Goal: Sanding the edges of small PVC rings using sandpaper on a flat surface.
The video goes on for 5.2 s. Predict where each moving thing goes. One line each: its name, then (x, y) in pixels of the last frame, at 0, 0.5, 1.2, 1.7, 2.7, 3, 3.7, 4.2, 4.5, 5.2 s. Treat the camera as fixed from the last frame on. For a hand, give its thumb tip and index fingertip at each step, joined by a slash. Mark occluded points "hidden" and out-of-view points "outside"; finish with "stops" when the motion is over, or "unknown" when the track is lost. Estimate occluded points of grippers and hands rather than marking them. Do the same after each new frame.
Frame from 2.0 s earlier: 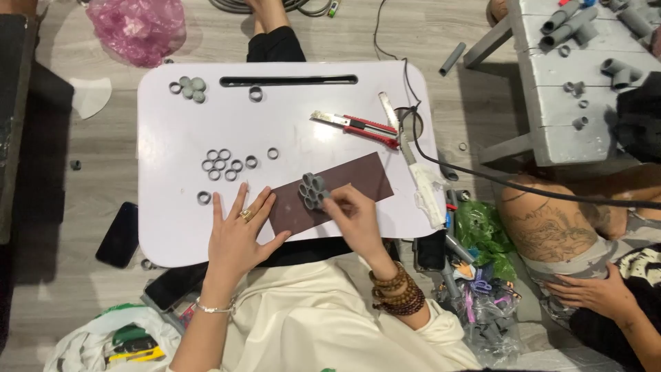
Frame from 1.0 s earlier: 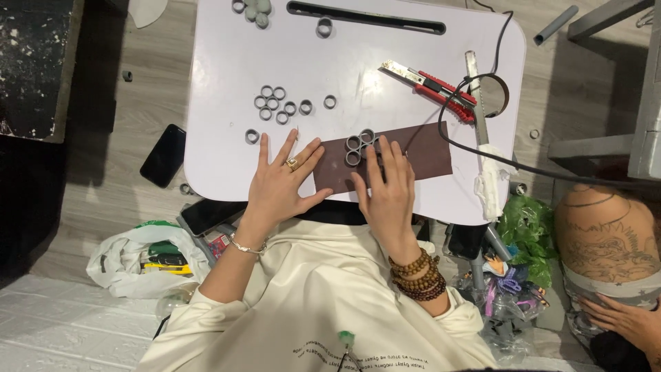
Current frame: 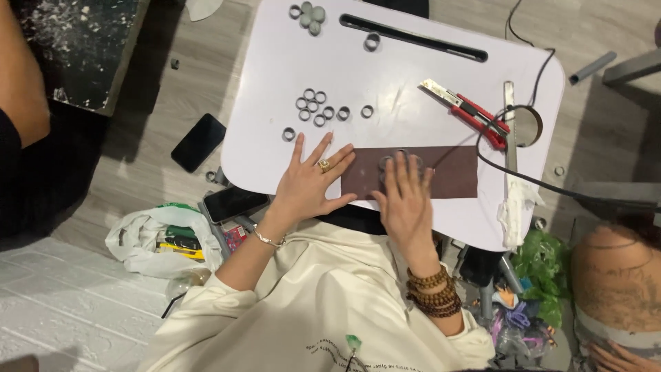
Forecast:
flower-shaped cluster of grey PVC rings: (401, 168) (384, 172) (398, 172) (383, 170) (405, 174) (404, 170) (403, 171) (405, 172) (403, 174) (401, 176)
right hand: (370, 191)/(386, 161) (357, 198)/(363, 166) (367, 197)/(379, 165) (357, 194)/(363, 164) (401, 186)/(411, 167) (398, 186)/(412, 165) (394, 180)/(408, 158) (399, 179)/(411, 160) (396, 181)/(409, 163) (404, 173)/(410, 164)

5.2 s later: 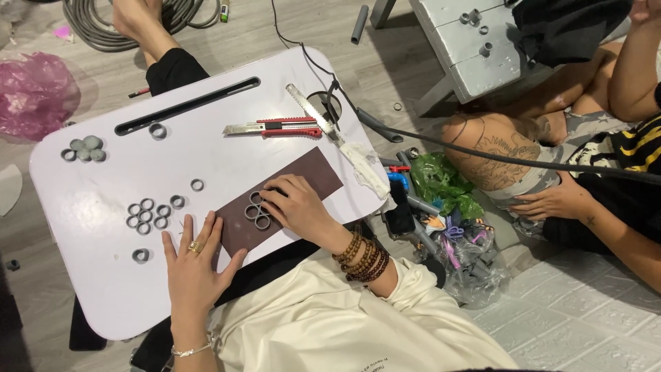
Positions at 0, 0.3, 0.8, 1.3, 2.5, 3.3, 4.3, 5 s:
left hand: (244, 250)/(220, 220) (245, 250)/(220, 221) (249, 249)/(222, 218) (252, 247)/(225, 218) (250, 248)/(224, 217) (252, 248)/(225, 215) (254, 247)/(228, 214) (291, 234)/(265, 201)
right hand: (265, 205)/(262, 194) (264, 204)/(262, 196) (263, 203)/(265, 202) (261, 206)/(254, 190) (252, 248)/(239, 221) (251, 250)/(240, 228) (279, 227)/(266, 204) (290, 213)/(281, 192)

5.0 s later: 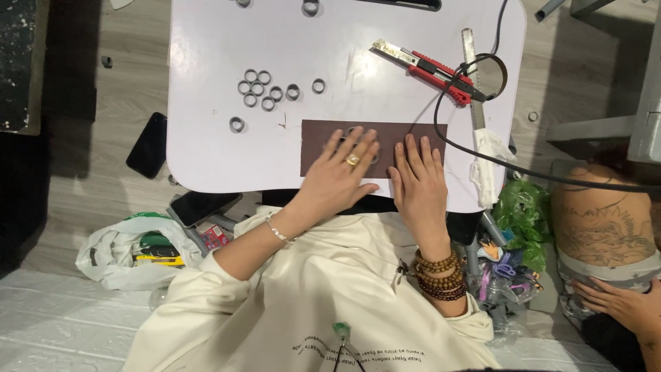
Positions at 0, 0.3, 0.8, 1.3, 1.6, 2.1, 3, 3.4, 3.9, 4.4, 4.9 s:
flower-shaped cluster of grey PVC rings: (357, 148) (348, 148) (357, 147) (354, 149) (382, 151) (375, 151) (384, 157) (350, 153) (352, 153) (347, 150) (365, 153)
left hand: (378, 187)/(377, 143) (369, 180)/(367, 142) (370, 170)/(375, 141) (367, 174)/(371, 143) (396, 179)/(403, 145) (390, 184)/(393, 147) (396, 190)/(403, 153) (365, 183)/(369, 148) (367, 183)/(371, 148) (364, 187)/(367, 147) (380, 190)/(385, 152)
right hand: (390, 168)/(395, 143) (391, 170)/(397, 144) (394, 168)/(400, 143) (396, 168)/(400, 142) (397, 167)/(401, 142) (397, 167)/(401, 140) (397, 174)/(403, 145) (396, 174)/(402, 145) (399, 182)/(410, 150) (389, 178)/(401, 147) (392, 180)/(404, 148)

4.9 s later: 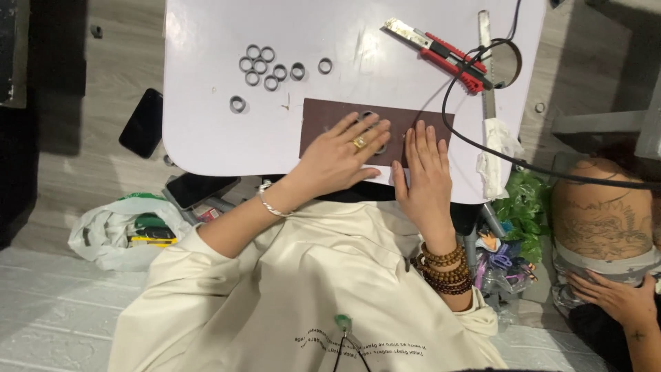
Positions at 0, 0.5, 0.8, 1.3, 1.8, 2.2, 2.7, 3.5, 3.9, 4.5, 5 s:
flower-shaped cluster of grey PVC rings: (367, 133) (371, 130) (331, 132) (335, 133) (364, 134) (373, 138) (357, 135) (370, 135) (353, 134) (361, 139) (335, 128)
left hand: (381, 172)/(388, 132) (395, 173)/(394, 127) (356, 172)/(350, 128) (355, 171)/(355, 132) (379, 174)/(385, 134) (389, 180)/(395, 137) (371, 170)/(378, 132) (385, 177)/(388, 134) (376, 178)/(376, 132) (379, 177)/(383, 137) (356, 161)/(356, 124)

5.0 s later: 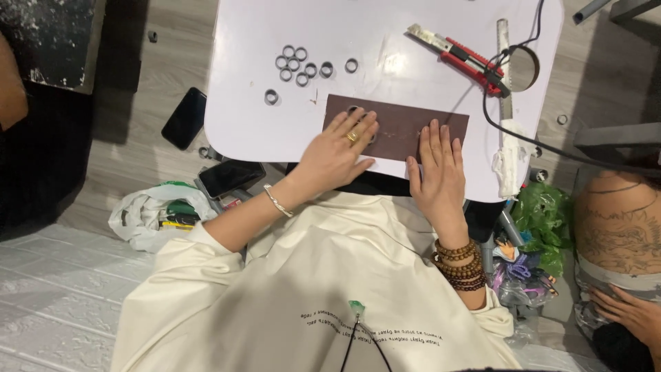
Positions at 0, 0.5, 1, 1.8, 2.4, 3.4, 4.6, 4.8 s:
flower-shaped cluster of grey PVC rings: (356, 126) (363, 125) (364, 124) (366, 133) (409, 142) (389, 145) stops
left hand: (373, 160)/(377, 123) (375, 153)/(381, 120) (375, 150)/(383, 118) (366, 147)/(374, 105) (399, 158)/(408, 124) (388, 156)/(384, 115) (353, 156)/(353, 124) (352, 157)/(354, 124)
right hand: (409, 158)/(425, 127) (407, 157)/(423, 127) (408, 158)/(425, 126) (410, 161)/(427, 130) (401, 164)/(415, 134) (391, 158)/(397, 141) stops

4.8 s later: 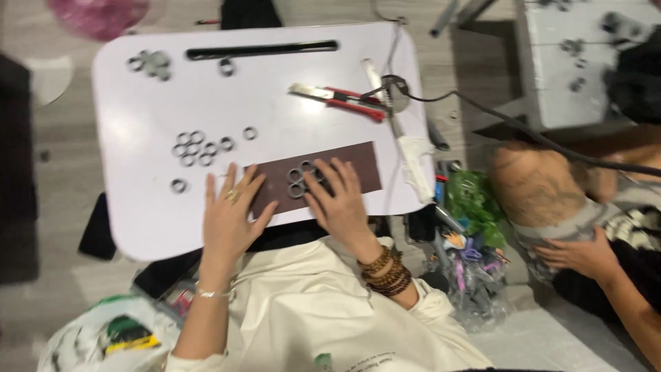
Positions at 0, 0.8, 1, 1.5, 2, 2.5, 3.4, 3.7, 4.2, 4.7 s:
right hand: (306, 193)/(303, 174) (299, 184)/(293, 174) (310, 185)/(303, 175) (317, 183)/(305, 174) (323, 185)/(305, 180) (311, 184)/(293, 180) (313, 200)/(304, 165) (314, 200)/(303, 165) (310, 199)/(293, 180) (303, 200)/(286, 182)

